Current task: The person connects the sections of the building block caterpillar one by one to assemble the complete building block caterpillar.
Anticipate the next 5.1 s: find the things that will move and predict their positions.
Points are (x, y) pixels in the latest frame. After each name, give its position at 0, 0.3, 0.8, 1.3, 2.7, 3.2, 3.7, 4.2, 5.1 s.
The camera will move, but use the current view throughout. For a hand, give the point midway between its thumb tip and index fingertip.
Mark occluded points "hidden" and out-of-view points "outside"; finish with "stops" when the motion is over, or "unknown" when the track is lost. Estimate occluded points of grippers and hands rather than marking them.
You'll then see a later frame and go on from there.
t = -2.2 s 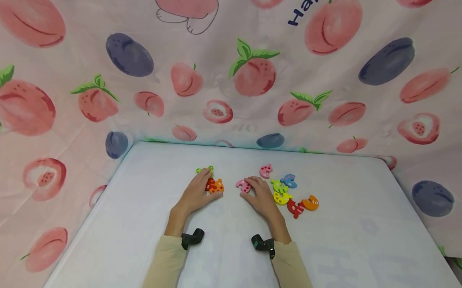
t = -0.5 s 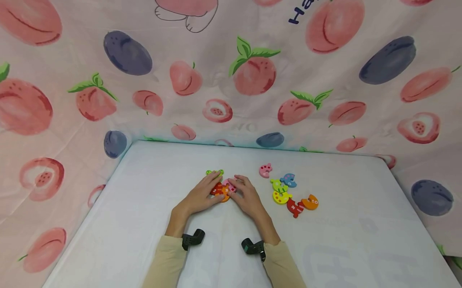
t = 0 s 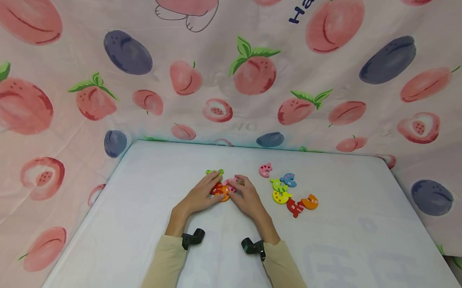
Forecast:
lime green striped caterpillar segment: (279, 186) (279, 186) (279, 186) (279, 186) (278, 186) (276, 186) (275, 185) (273, 186) (268, 187)
right hand: (229, 186) (229, 187) (229, 187) (234, 183) (278, 185) (277, 185) (277, 184) (272, 187) (266, 186)

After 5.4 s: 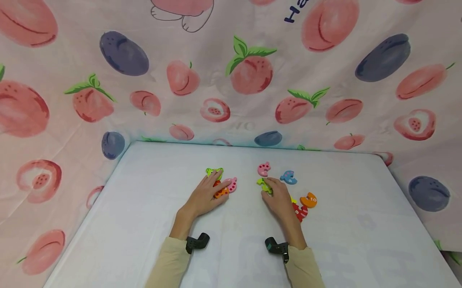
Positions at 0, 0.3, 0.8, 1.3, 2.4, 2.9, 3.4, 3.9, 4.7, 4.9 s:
lime green striped caterpillar segment: (265, 186) (264, 185) (263, 186) (263, 186) (263, 185) (263, 185) (261, 185) (254, 183) (238, 178) (238, 178)
right hand: (264, 185) (263, 184) (263, 184) (262, 185) (262, 184) (261, 185) (260, 185) (253, 184) (237, 178) (237, 178)

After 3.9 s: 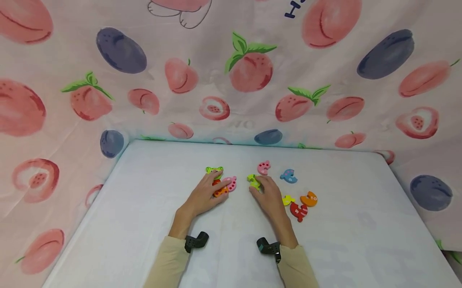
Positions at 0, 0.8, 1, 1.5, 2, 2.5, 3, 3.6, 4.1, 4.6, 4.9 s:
lime green striped caterpillar segment: (254, 182) (238, 177) stops
right hand: (253, 182) (237, 176) (237, 177) (237, 177) (239, 177) (241, 180) (244, 184) (243, 193) (252, 203) (282, 189) (288, 181)

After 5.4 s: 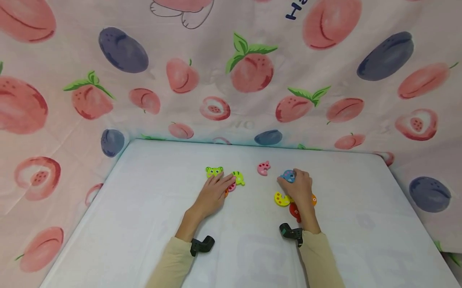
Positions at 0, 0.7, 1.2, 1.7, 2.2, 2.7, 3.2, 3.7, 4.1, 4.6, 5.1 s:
blue caterpillar segment: (288, 176) (285, 182) (284, 183) (283, 182) (269, 179) (254, 184) (248, 187) (246, 185) stops
right hand: (288, 173) (286, 180) (282, 180) (282, 180) (267, 178) (253, 182) (247, 185) stops

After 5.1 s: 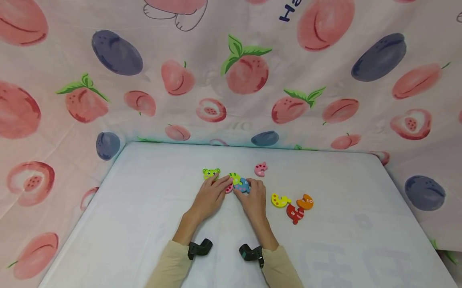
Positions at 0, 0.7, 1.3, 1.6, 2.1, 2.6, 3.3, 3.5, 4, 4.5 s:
right hand: (241, 184) (242, 183) (243, 183) (248, 180) (249, 180) (247, 181) (247, 186) (248, 193) (282, 201) (280, 203)

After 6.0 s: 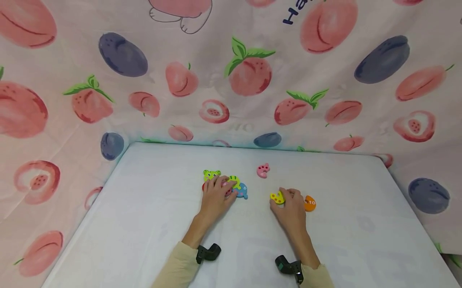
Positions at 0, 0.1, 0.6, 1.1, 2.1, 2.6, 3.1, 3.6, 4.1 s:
yellow spotted caterpillar segment: (278, 198) (277, 197) (277, 198) (277, 198) (276, 198) (274, 198) (252, 197) (247, 197) (247, 197)
right hand: (277, 195) (277, 195) (276, 195) (276, 195) (276, 195) (272, 196) (251, 195) (245, 195) (245, 196)

